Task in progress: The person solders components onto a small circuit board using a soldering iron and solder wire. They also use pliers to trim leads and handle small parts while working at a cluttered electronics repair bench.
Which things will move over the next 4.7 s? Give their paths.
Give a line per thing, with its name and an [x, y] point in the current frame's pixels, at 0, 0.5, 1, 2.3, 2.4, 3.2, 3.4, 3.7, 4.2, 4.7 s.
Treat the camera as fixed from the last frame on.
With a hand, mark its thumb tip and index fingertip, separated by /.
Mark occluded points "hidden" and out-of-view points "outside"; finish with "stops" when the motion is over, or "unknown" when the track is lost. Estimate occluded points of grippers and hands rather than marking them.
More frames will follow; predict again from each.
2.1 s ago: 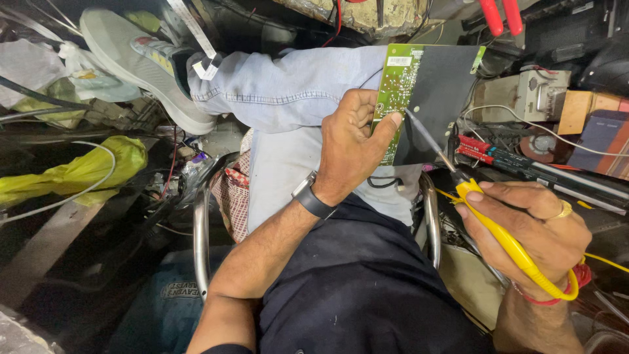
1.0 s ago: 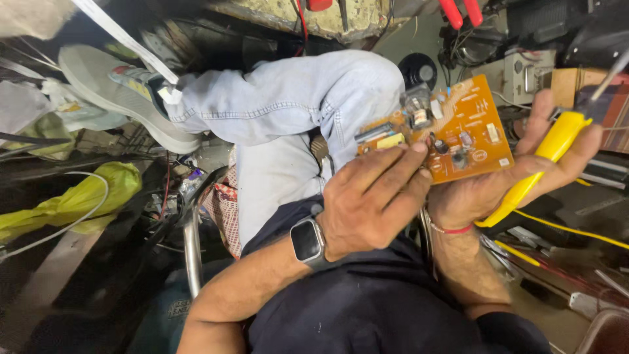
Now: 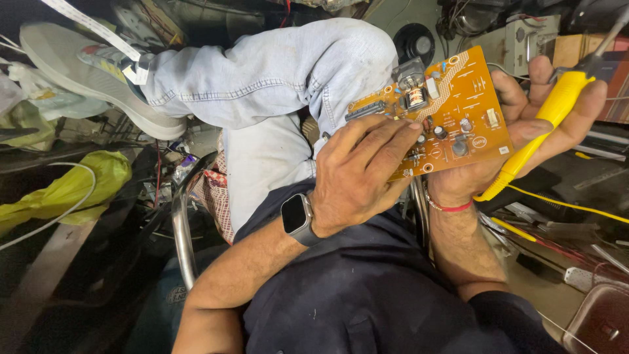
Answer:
green and orange circuit board with black sheet: [434, 119] [436, 116] [391, 57] stops
yellow soldering iron: [563, 96] [565, 89] [561, 112] [518, 186] [514, 184] [455, 171] [452, 172] stops
left hand: [408, 169]/[415, 123] [411, 161]/[414, 124] [366, 103]/[352, 69] [375, 95]/[358, 64] [375, 97]/[360, 59] [375, 95]/[363, 65] stops
right hand: [542, 133]/[591, 91] [537, 120]/[591, 79] [487, 117]/[592, 104] [518, 214]/[543, 182] [510, 204]/[540, 173] [444, 175]/[459, 162] [442, 175]/[456, 163] [437, 175]/[449, 166] stops

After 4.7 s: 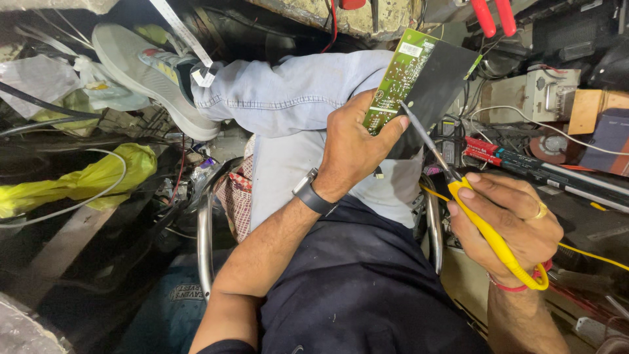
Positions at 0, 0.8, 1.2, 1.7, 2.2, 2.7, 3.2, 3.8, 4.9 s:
right hand: [452, 199]/[463, 191] [455, 199]/[469, 191] [455, 201]/[470, 191] [462, 203]/[477, 193] [454, 203]/[466, 198] [450, 203]/[460, 195] [451, 203]/[466, 194] [449, 204]/[463, 195] [462, 198]/[477, 182]

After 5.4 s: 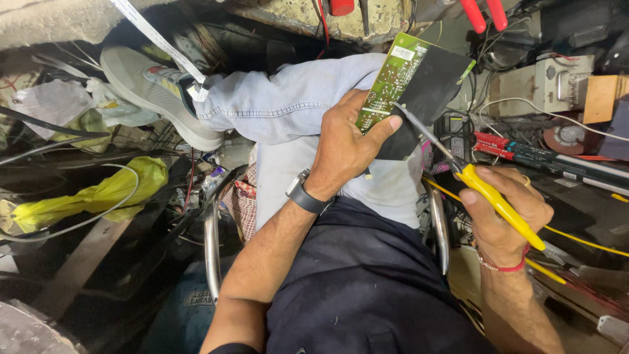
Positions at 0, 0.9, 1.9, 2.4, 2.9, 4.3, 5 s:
green and orange circuit board with black sheet: [412, 95] [412, 95] [461, 143] [462, 143] [475, 131] [390, 136] [364, 165]
yellow soldering iron: [473, 180] [455, 193] [595, 162] [593, 169] [621, 196] [522, 186] [448, 213]
left hand: [396, 123]/[388, 102] [399, 121]/[390, 98] [411, 162]/[433, 143] [400, 169]/[421, 141] [413, 161]/[397, 155] [353, 145]/[371, 133] [337, 162]/[352, 152]
right hand: [466, 190]/[479, 172] [451, 204]/[469, 193] [498, 199]/outside [482, 195]/[618, 177] [514, 192]/outside [517, 210]/[535, 184] [457, 220]/[457, 205]

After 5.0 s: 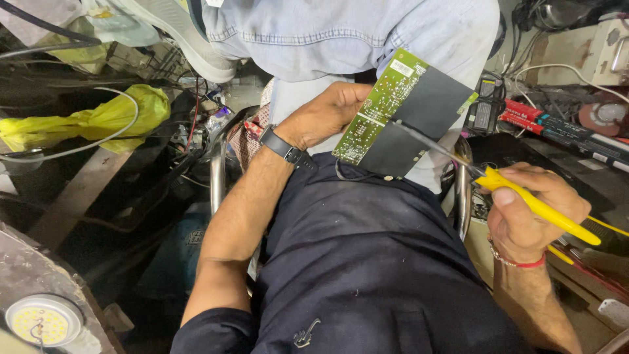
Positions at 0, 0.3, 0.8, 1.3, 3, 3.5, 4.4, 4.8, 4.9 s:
green and orange circuit board with black sheet: [405, 116] [405, 116] [406, 113] [402, 113] [438, 129] stops
yellow soldering iron: [496, 182] [483, 176] [458, 197] [464, 183] hidden hidden hidden hidden hidden
red-handled pliers: outside outside outside outside outside outside outside [606, 100] [572, 109]
small black electronic component: hidden hidden hidden hidden [377, 61] [383, 74] [404, 62] [415, 55] [418, 57]
left hand: [373, 110]/[392, 100] [377, 106]/[396, 102] [378, 106]/[401, 99] [379, 105]/[400, 100] [363, 66]/[384, 49] [379, 81]/[390, 68] [379, 63]/[388, 43] [417, 64]/[424, 39] [418, 67]/[425, 42]
right hand: [508, 190]/[510, 174] [496, 184]/[497, 171] [459, 205]/[474, 194] [471, 198]/[485, 184] outside outside [508, 59]/outside [552, 131]/[506, 118] [536, 132]/[498, 119]

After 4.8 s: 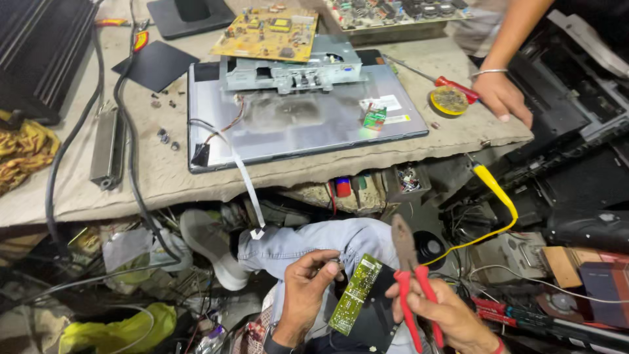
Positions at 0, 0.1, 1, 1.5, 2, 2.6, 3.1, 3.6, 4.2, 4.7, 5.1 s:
red-handled pliers: [412, 275] [403, 281] [429, 271] [406, 287] [402, 289] [409, 298] [406, 286] [408, 286] [408, 284] [418, 277] [440, 285]
small black electronic component: [335, 261] [336, 262] [334, 257] [342, 262] [343, 264] [338, 273] [345, 268] [347, 267] [349, 269] [344, 266] [345, 299]
left hand: [336, 264]/[338, 253] [337, 266]/[339, 255] [332, 260]/[336, 253] [339, 264]/[342, 256] [339, 265]/[344, 257] [336, 264]/[343, 258] [340, 269]/[350, 264] [342, 267]/[352, 262] [343, 269]/[354, 265] [343, 266]/[352, 262] [341, 301]/[353, 307]
right hand: [410, 295]/[392, 292] [404, 297]/[389, 293] [421, 285]/[406, 274] [407, 300]/[403, 303] [403, 302]/[400, 304] [425, 302]/[412, 268] [437, 304]/[416, 264] [441, 306]/[418, 264] [440, 308]/[418, 264] [420, 288]/[404, 297] [443, 314]/[409, 290]

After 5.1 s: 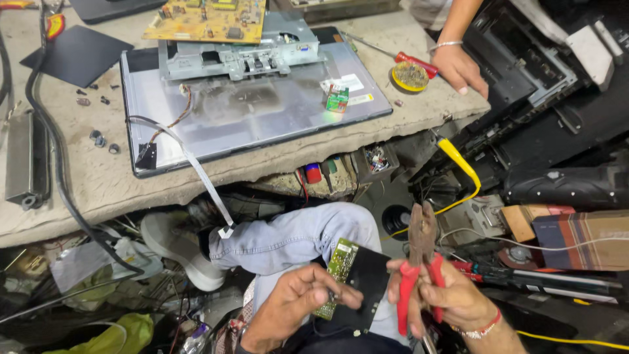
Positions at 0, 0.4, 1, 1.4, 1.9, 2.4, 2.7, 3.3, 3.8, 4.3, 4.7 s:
red-handled pliers: [421, 264] [390, 276] [389, 269] [409, 257] [398, 265] [393, 262] [390, 261] [384, 263] [384, 259] [380, 264] [379, 264]
small black electronic component: [330, 293] [334, 275] [333, 267] [309, 260] [321, 266] [317, 261] [319, 262] [310, 266] [311, 261] [311, 268] [313, 269]
left hand: [327, 297]/[339, 300] [331, 274]/[340, 272] [326, 269]/[335, 259] [303, 258]/[314, 253] [316, 262]/[321, 253] [312, 263]/[320, 255] [314, 266]/[321, 257] [309, 265]/[315, 261] [309, 269]/[307, 260] stops
right hand: [427, 295]/[392, 273] [405, 285]/[387, 258] [416, 284]/[396, 247] [413, 265]/[389, 265] [398, 305]/[386, 270] [392, 296]/[393, 249] [391, 295]/[392, 250] [386, 291]/[389, 248] [391, 268]/[388, 242] [407, 259]/[384, 237] [412, 264]/[382, 235]

